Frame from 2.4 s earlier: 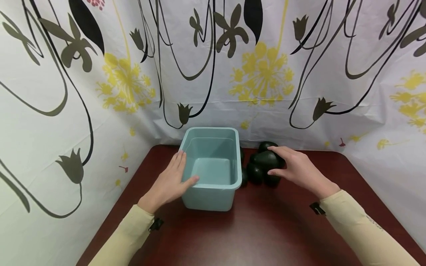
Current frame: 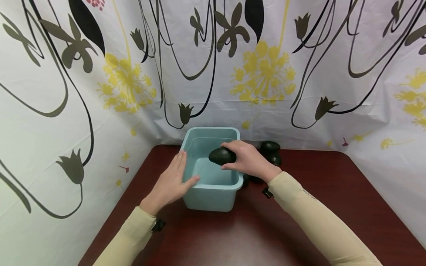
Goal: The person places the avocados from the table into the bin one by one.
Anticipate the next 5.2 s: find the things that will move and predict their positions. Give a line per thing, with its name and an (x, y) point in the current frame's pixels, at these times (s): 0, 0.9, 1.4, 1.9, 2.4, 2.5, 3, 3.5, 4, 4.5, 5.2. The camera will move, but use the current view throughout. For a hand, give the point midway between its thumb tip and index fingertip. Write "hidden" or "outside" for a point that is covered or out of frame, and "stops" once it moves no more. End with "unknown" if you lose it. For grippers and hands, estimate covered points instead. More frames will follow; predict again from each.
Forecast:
dark green avocado: (222, 156) (217, 158) (216, 158) (220, 183) stops
right hand: (225, 157) (219, 159) (218, 159) (220, 156) (228, 154) (230, 153) (244, 149) (253, 149) (253, 161) (250, 172) (243, 174)

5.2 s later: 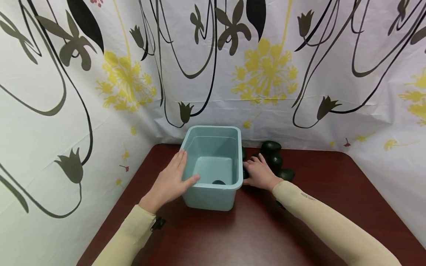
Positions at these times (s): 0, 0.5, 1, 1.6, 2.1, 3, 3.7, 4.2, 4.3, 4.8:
dark green avocado: (246, 174) (246, 172) (249, 165) (256, 158) (258, 156) (258, 150) (252, 147) (244, 144) (242, 144) (231, 142)
right hand: (244, 173) (244, 173) (249, 166) (259, 158) (261, 157) (263, 151) (256, 148) (250, 145) (248, 144) (236, 143)

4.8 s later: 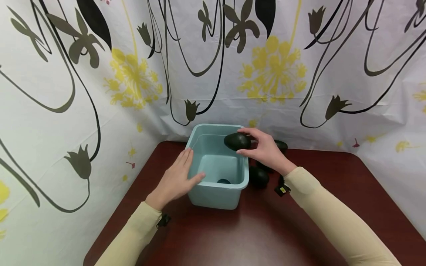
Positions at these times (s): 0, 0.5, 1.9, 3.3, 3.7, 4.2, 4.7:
dark green avocado: (238, 142) (231, 146) (222, 174) stops
right hand: (242, 142) (233, 147) (227, 153) (257, 140) (255, 143) (252, 148) (249, 150)

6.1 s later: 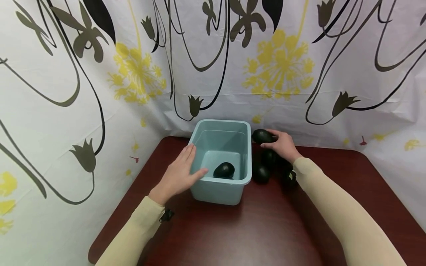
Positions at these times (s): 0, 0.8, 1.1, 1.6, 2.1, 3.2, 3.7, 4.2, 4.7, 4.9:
dark green avocado: (264, 137) (269, 132) (267, 131) (262, 130) (252, 131) (232, 135) (226, 138) (209, 153) stops
right hand: (267, 137) (273, 131) (272, 130) (266, 129) (258, 130) (237, 133) (233, 133) (246, 131) (258, 133) (261, 134)

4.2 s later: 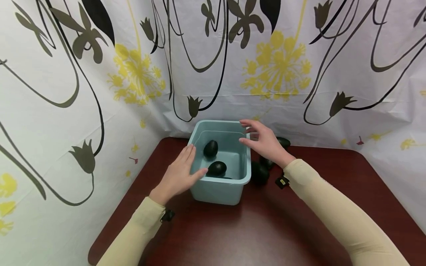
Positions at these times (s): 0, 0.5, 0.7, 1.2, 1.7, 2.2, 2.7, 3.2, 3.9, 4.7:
dark green avocado: (260, 174) (260, 174) (260, 174) (260, 174) (260, 174) (260, 174) (260, 174) (259, 172) (260, 171) (263, 166)
right hand: (245, 131) (257, 133) (260, 134) (264, 138) (264, 145) (262, 155) (263, 162) (263, 169) (261, 170) (263, 166)

